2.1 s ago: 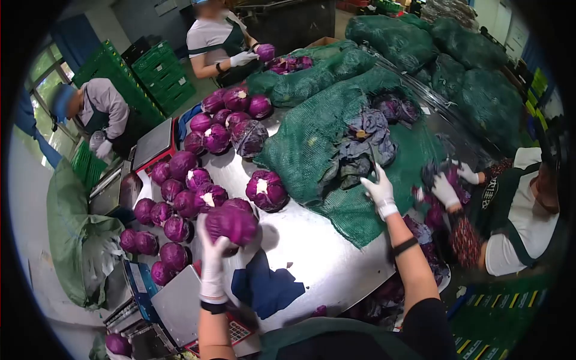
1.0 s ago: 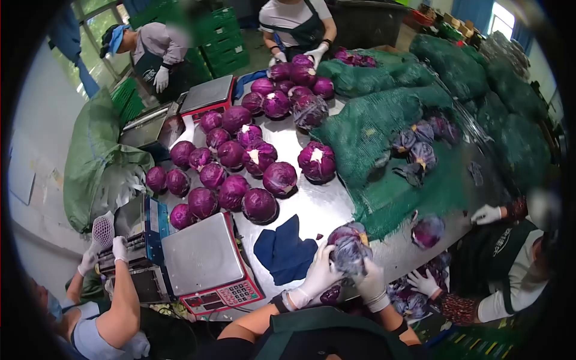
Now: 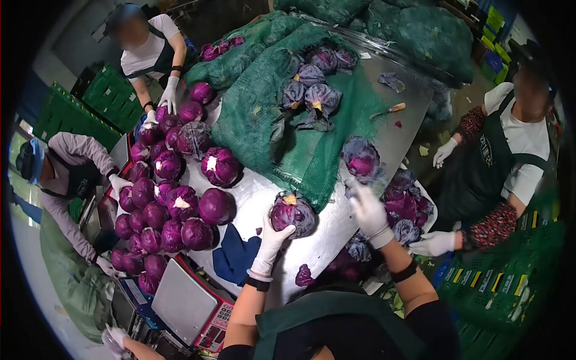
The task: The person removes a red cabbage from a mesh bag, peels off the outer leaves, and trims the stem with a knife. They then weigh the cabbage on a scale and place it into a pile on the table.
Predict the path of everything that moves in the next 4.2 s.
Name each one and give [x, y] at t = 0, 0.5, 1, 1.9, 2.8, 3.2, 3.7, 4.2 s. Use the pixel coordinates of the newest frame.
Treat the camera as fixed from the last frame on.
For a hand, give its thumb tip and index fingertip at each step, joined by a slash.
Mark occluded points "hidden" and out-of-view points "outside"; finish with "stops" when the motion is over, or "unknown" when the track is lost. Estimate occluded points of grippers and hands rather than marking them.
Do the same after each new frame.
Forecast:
knife with wooden handle: [333, 224] [324, 236] [313, 240] [295, 245] [293, 246] [335, 220] [332, 213] [307, 238]
red cabbage: [292, 216] [297, 237] [301, 235] [278, 252] [294, 252] [297, 250] [292, 260] [286, 251]
left hand: [297, 229]/[277, 205] [311, 257]/[280, 229] [315, 253]/[285, 225] [287, 265]/[258, 246] [294, 258]/[289, 237] [290, 261]/[284, 238] [281, 273]/[272, 250] [284, 258]/[266, 248]
right hand: [351, 198]/[354, 181] [326, 249]/[326, 236] [321, 250]/[323, 244] [293, 252]/[298, 239] [307, 258]/[308, 237] [328, 227]/[327, 222] [322, 229]/[328, 221] [307, 264]/[312, 253]

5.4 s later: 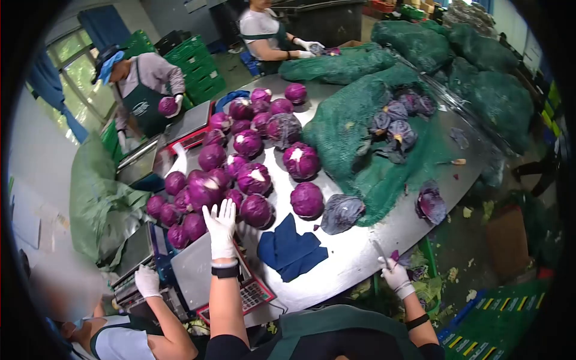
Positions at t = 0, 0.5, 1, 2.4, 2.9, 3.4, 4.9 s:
knife with wooden handle: [381, 255] [394, 173] [383, 152] [429, 234] [412, 222] [395, 220] [362, 233]
red cabbage: hidden hidden [361, 142] [405, 213] [404, 211] [385, 213] [355, 239]
left hand: [204, 204]/[217, 201] [364, 174]/[355, 173] [320, 161]/[313, 164] [411, 226]/[400, 201] [415, 224]/[401, 206] [401, 228]/[387, 202] [361, 239]/[344, 222]
right hand: [383, 270]/[380, 260] [384, 175]/[389, 169] [370, 153]/[374, 153] [425, 243]/[429, 236] [401, 239]/[407, 234] [382, 233]/[382, 228] [364, 248]/[367, 237]

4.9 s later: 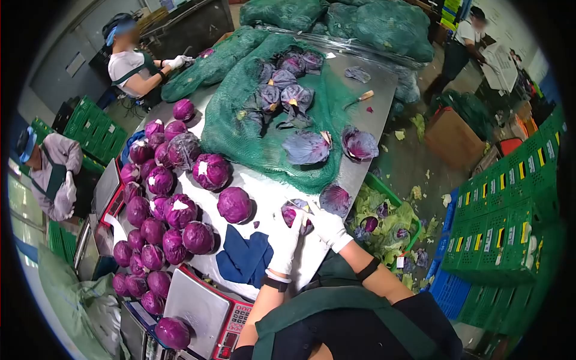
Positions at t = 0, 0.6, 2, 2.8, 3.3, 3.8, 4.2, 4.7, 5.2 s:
knife with wooden handle: [301, 208] [312, 208] [308, 191] [308, 192] [275, 235] [322, 184] [287, 127] [299, 129] [311, 131]
red cabbage: [298, 217] [278, 232] [283, 239] [230, 236] [206, 258] [126, 258] [126, 258] [126, 258] hidden
red cabbage: hidden hidden hidden hidden hidden hidden hidden [254, 126] [285, 129]
left hand: [301, 215]/[278, 207] [278, 231]/[268, 219] [292, 258]/[273, 225] [228, 238]/[248, 222] [207, 265]/[204, 244] [140, 255]/[146, 244] [265, 146]/[272, 146] [228, 141]/[232, 143] [270, 133]/[264, 130]
right hand: [311, 220]/[309, 209] [310, 216]/[309, 200] [315, 211]/[317, 205] [314, 218]/[310, 198] [269, 241]/[263, 240] [316, 189]/[311, 185] [276, 129]/[274, 125] [267, 136]/[268, 117] [300, 138]/[303, 126]

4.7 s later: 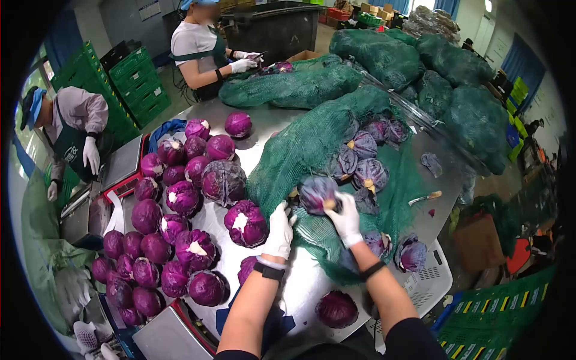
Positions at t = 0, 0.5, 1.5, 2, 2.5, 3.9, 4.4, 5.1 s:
knife with wooden handle: [368, 226] [379, 233] hidden hidden [334, 333] [384, 306] [350, 292] [356, 332]
red cabbage: [319, 194] [361, 224] [340, 345] outside [325, 352] [327, 347] [328, 332] [307, 340]
limp grey cabbage leaf: hidden hidden [308, 284] [409, 298] [401, 301] stops
left hand: [282, 200]/[284, 200] [341, 227]/[333, 214] [313, 350]/[328, 338] outside/[299, 339] [321, 359]/[305, 333] [323, 342]/[311, 320] [324, 330]/[311, 312] [291, 329]/[290, 316]
right hand: [327, 211]/[338, 191] [366, 239]/[373, 222] [347, 316]/[350, 305] [416, 318]/[426, 311] [334, 347]/[336, 345] [374, 314]/[384, 299] [348, 304]/[348, 299] [357, 315]/[363, 302]

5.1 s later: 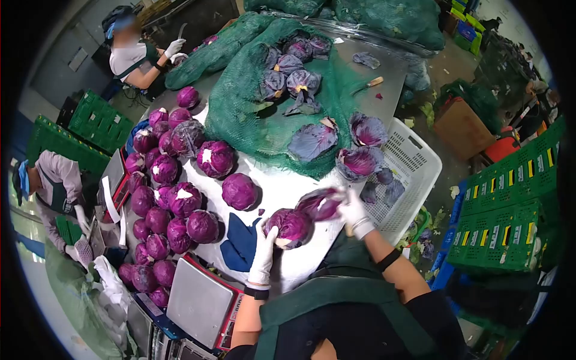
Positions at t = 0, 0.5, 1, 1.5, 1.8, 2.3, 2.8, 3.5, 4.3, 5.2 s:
knife with wooden handle: [347, 220] [311, 205] hidden hidden hidden [314, 210] hidden hidden hidden [251, 90]
green mesh bag of cabbages: [279, 99] [279, 99] [279, 99] [279, 99] [279, 99] [279, 99] [279, 99] [282, 97] [323, 111] [324, 115]
red cabbage: [289, 229] [302, 218] [304, 222] [311, 221] [309, 226] [295, 223] [239, 216] [156, 216] stops
large red cabbage with grey leaves: [187, 139] [187, 139] [187, 139] [187, 139] [187, 139] [187, 139] [187, 139] [187, 139] [187, 139] [226, 117]
left hand: [274, 227]/[273, 219] [310, 228]/[293, 209] [304, 235]/[291, 210] [306, 233]/[291, 215] [319, 242]/[294, 215] [302, 234]/[277, 213] [214, 227]/[233, 208] [189, 201]/[192, 193] [217, 165]/[206, 162] [239, 131]/[233, 113]
right hand: [338, 202]/[339, 188] [321, 220]/[312, 204] [338, 191]/[337, 191] [321, 209]/[319, 202] [312, 213]/[316, 209] [310, 225]/[314, 210] [391, 179]/[398, 160] [281, 175]/[279, 148] [387, 206]/[385, 199] [247, 99]/[252, 89]

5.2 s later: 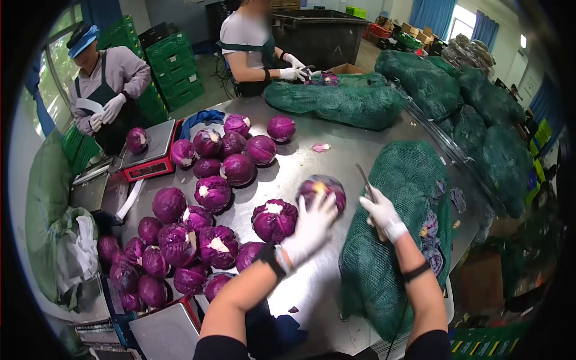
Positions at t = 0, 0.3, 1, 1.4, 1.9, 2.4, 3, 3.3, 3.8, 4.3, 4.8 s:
knife with wooden handle: [369, 193] [350, 194] [355, 325] [405, 339] [411, 350] outside outside outside [349, 343] [367, 340] [367, 323]
green mesh bag of cabbages: [396, 234] [396, 234] [396, 234] [396, 234] [407, 248] [415, 272] stops
large red cabbage with grey leaves: [321, 198] [333, 215] [330, 353] outside outside outside outside [331, 359] [316, 354] [329, 355] [332, 353]
left hand: [329, 228]/[335, 205] [310, 221]/[315, 219] outside/[329, 335] outside/[332, 339] [362, 297]/[390, 279] outside/[343, 357] outside/[334, 353] outside/[336, 354] outside/[319, 345] outside/[339, 344] outside/[337, 343]
right hand: [361, 204]/[368, 190] [341, 207]/[352, 194] [349, 328]/[340, 327] [393, 351]/[401, 336] [402, 356]/[404, 351] outside outside outside outside/[347, 345] [360, 348]/[364, 339] [369, 337]/[371, 335]

